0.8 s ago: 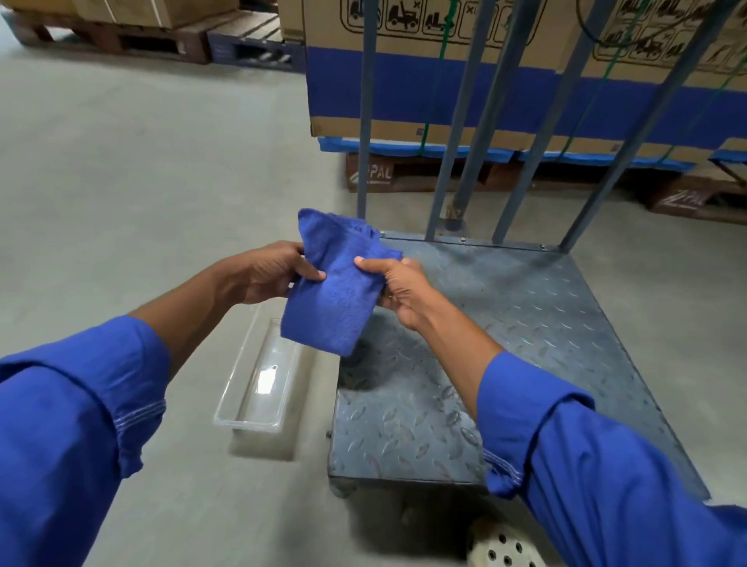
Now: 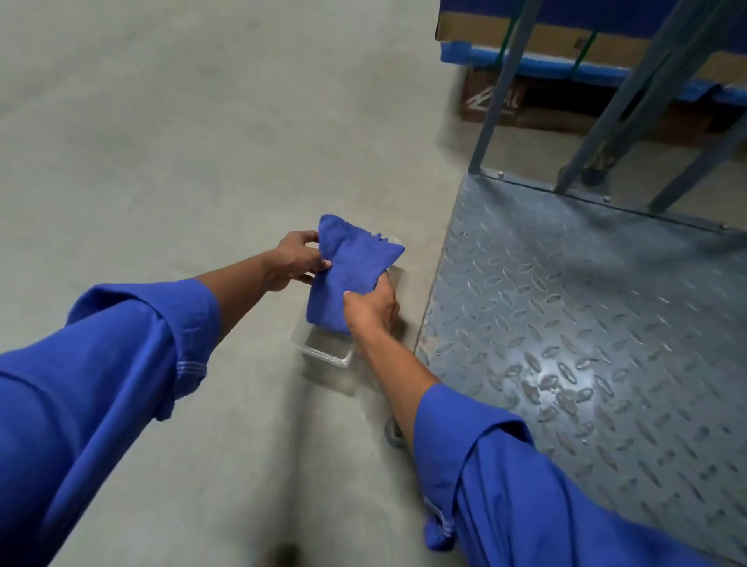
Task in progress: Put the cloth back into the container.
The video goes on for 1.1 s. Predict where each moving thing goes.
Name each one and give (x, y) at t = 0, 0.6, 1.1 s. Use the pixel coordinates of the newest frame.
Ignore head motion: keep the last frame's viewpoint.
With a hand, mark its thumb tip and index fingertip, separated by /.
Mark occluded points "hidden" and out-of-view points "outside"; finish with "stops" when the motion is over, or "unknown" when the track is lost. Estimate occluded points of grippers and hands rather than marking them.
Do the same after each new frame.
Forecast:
folded blue cloth: (348, 271) (346, 290) (351, 292)
left hand: (325, 265)/(331, 246) (331, 275)/(327, 257) (339, 282)/(344, 254)
right hand: (351, 291)/(366, 266) (357, 291)/(384, 267) (343, 311)/(368, 293)

